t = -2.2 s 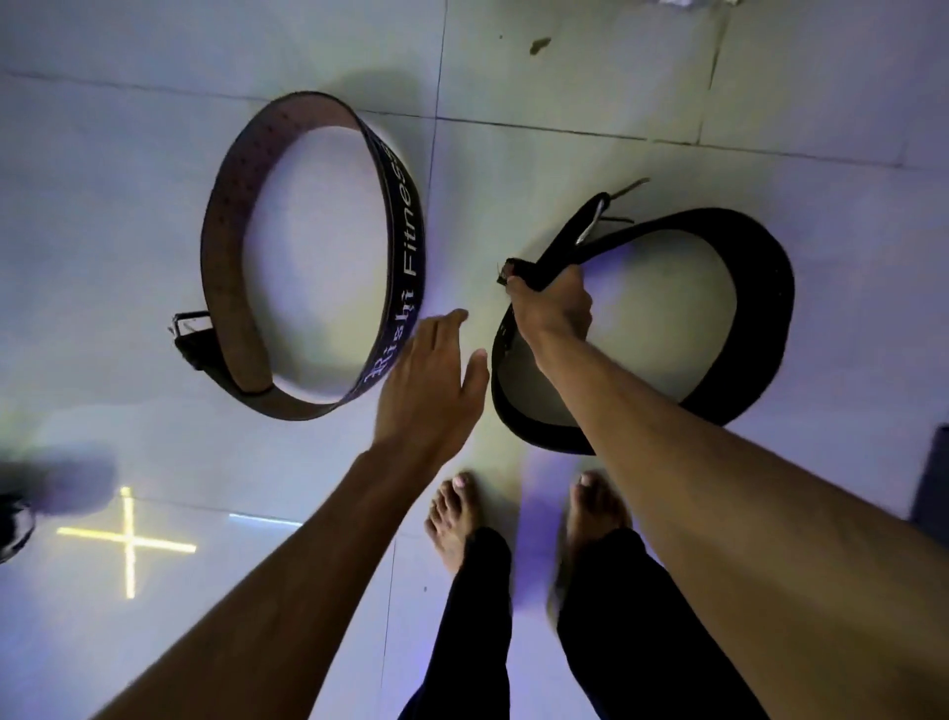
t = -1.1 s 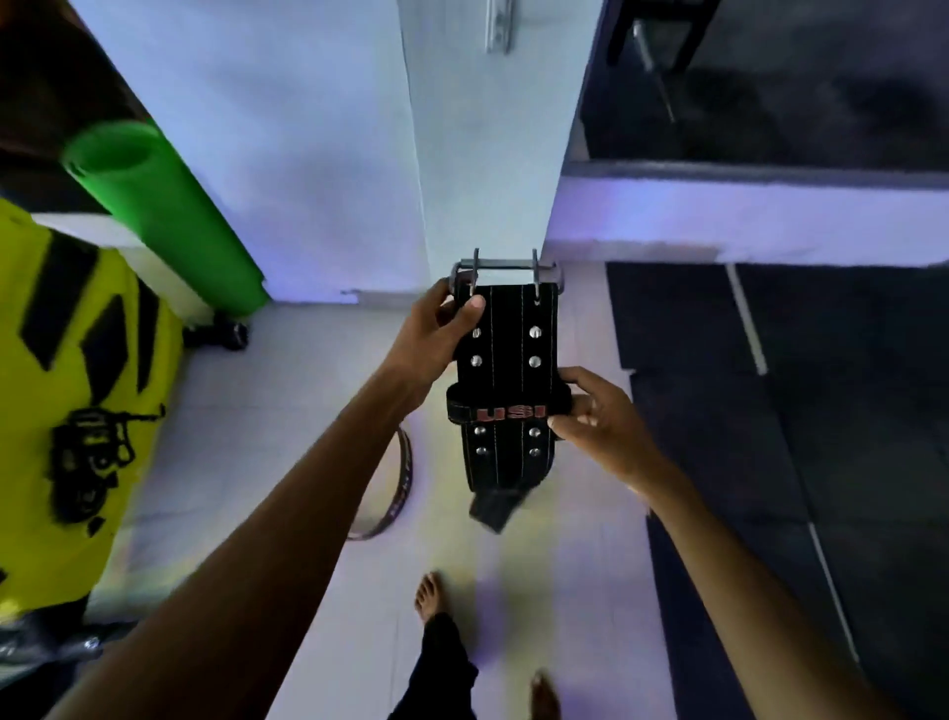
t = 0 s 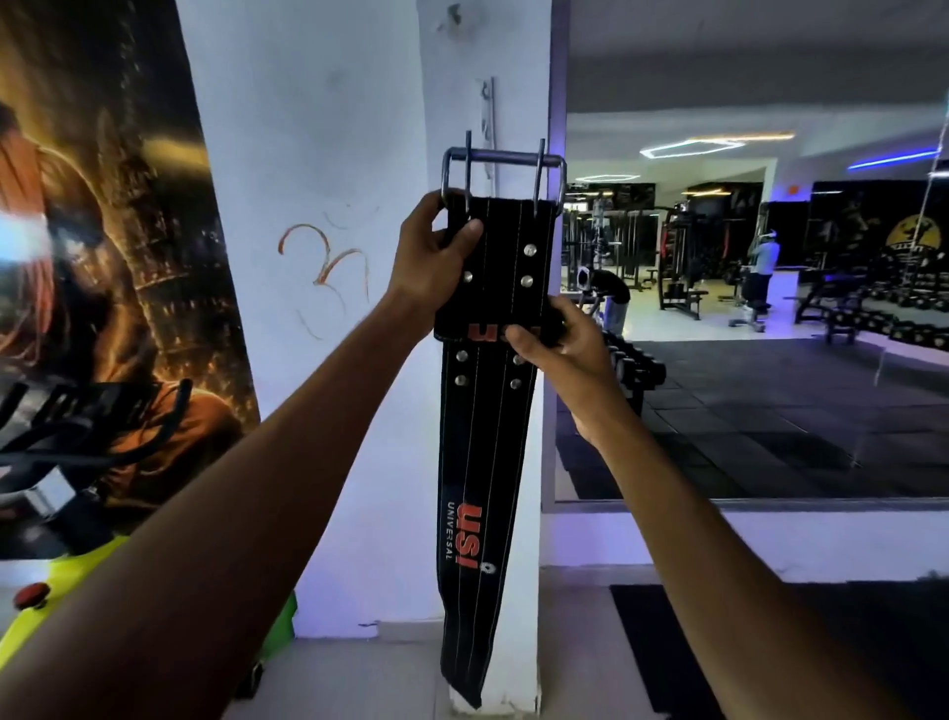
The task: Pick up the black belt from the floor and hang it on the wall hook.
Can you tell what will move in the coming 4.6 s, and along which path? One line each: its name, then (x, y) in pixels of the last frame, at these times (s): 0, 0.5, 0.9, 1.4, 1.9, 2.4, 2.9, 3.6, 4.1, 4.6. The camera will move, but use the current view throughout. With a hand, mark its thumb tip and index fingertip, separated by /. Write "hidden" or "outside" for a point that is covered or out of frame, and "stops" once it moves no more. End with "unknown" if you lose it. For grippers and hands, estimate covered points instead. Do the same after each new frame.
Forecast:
black USI weightlifting belt: (483, 438) (478, 464) (483, 466) (472, 469) (478, 481) (496, 489) (493, 506) (487, 503) (513, 445) (507, 395)
left hand: (472, 227)/(471, 211) (436, 236)/(434, 224) (442, 229)/(437, 218) (446, 246)/(444, 230) (451, 348)/(458, 368) (478, 486)/(481, 488) (430, 437)/(442, 423) (446, 302)/(443, 288) (490, 296)/(493, 288) (480, 256)/(479, 252)
right hand: (510, 332)/(521, 308) (480, 526)/(492, 529) (488, 435)/(503, 447) (525, 284)/(525, 283) (492, 239)/(497, 229) (507, 250)/(511, 240) (505, 276)/(509, 262) (488, 303)/(486, 287) (517, 293)/(521, 286) (506, 250)/(506, 246)

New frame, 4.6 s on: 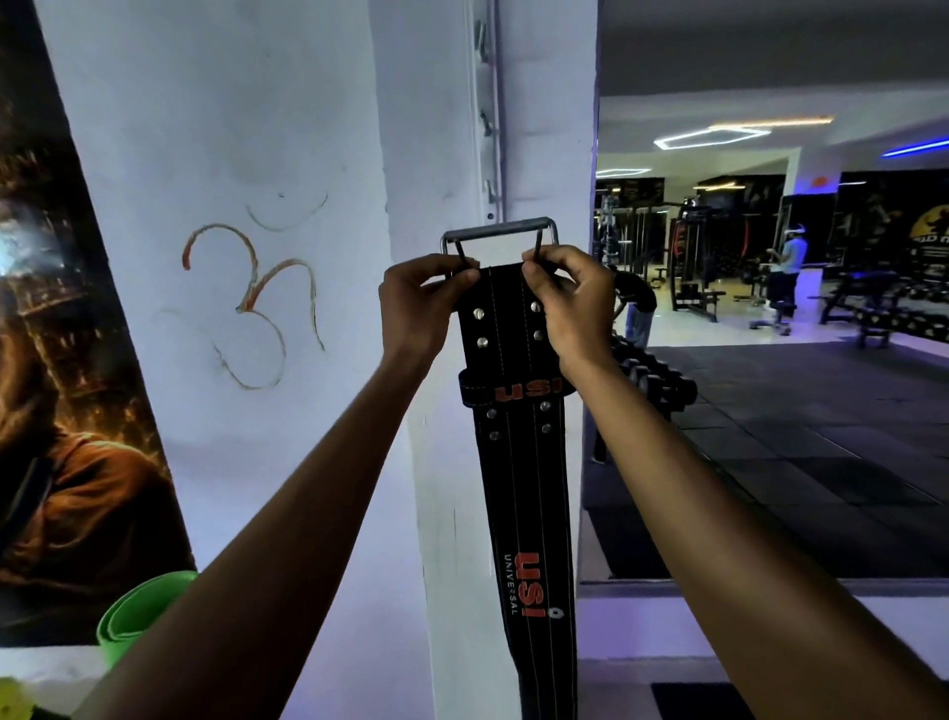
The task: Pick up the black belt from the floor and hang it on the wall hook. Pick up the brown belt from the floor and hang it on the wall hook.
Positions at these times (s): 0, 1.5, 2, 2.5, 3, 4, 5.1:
black USI weightlifting belt: (523, 497) (501, 448) stops
left hand: (473, 278)/(472, 270) (437, 272)/(429, 266) (295, 632)/(294, 611) outside outside outside (267, 638)/(232, 606)
right hand: (524, 266)/(525, 258) (523, 304)/(521, 281) (376, 639)/(361, 603) outside outside outside (318, 700)/(332, 704)

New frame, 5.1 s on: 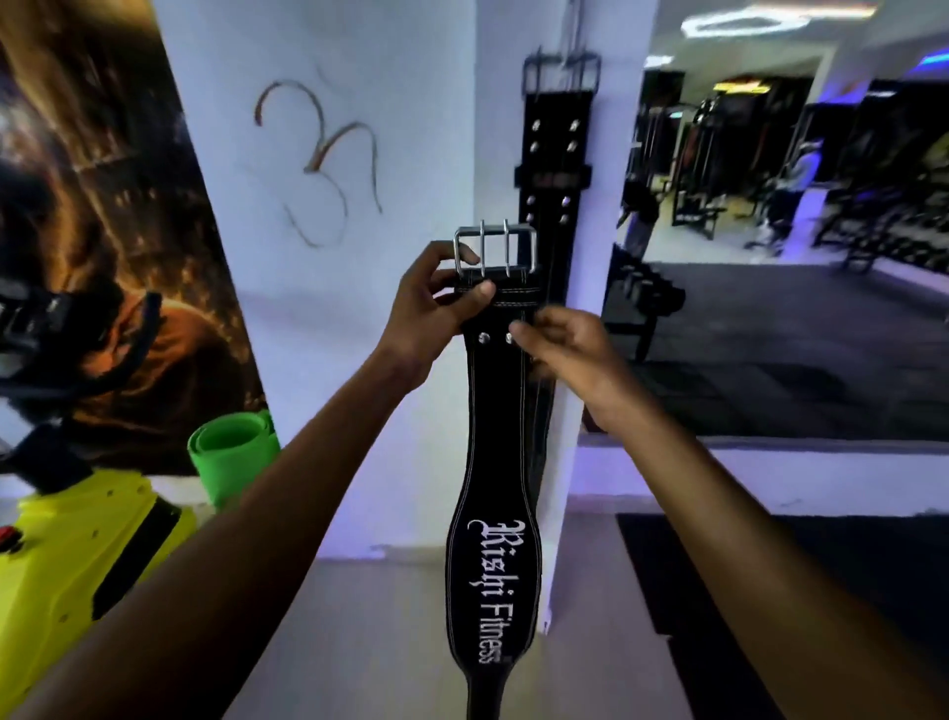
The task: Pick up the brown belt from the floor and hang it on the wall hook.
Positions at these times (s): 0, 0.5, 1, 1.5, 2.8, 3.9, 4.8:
brown-lined Rishi Fitness leather belt: (494, 505) (526, 385) (530, 388) (525, 413) (556, 423) (534, 437) (560, 340)
left hand: (488, 293)/(475, 272) (551, 64)/(534, 40) (578, 57)/(562, 31) (571, 110)/(555, 87) (552, 267)/(553, 260) (583, 142)/(589, 134) (588, 59)/(581, 47)
right hand: (510, 326)/(511, 336) (544, 399)/(555, 404) (560, 321)/(574, 328) (603, 137)/(646, 82) (618, 157)/(644, 111) (609, 167)/(608, 133) (609, 51)/(610, 46)

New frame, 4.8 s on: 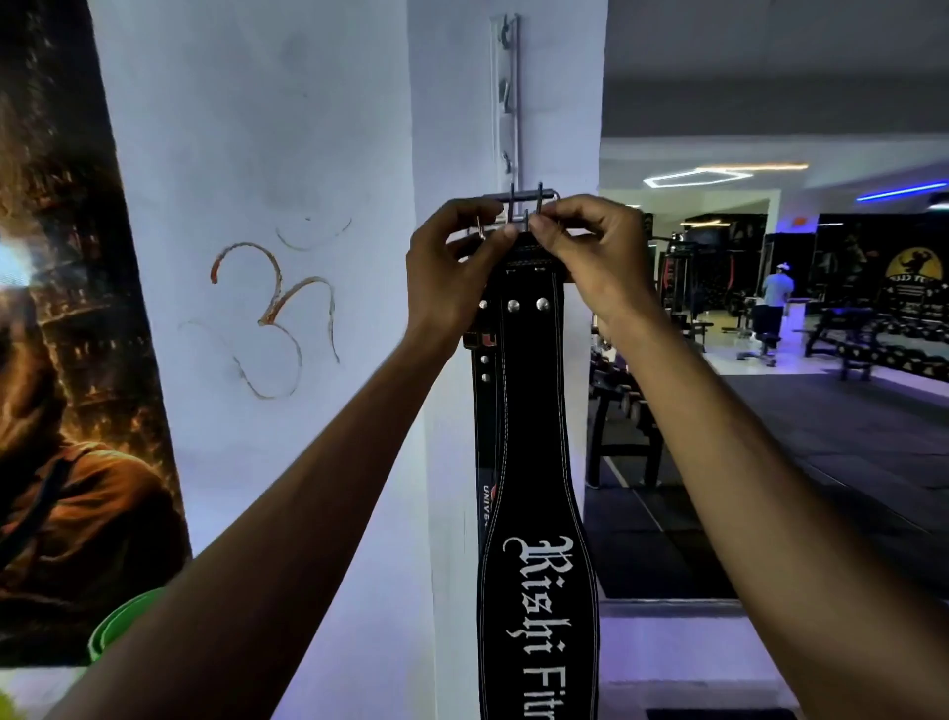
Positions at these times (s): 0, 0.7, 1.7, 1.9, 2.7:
brown-lined Rishi Fitness leather belt: (535, 520) (500, 350) (517, 329) (515, 328) (511, 336)
left hand: (509, 233)/(499, 220) (497, 123)/(474, 106) (508, 108)/(501, 115) (503, 99)/(496, 124) (501, 218)/(498, 217)
right hand: (532, 223)/(534, 217) (511, 117)/(512, 121) (514, 106)/(536, 98) (514, 107)/(531, 97) (521, 215)/(524, 203)

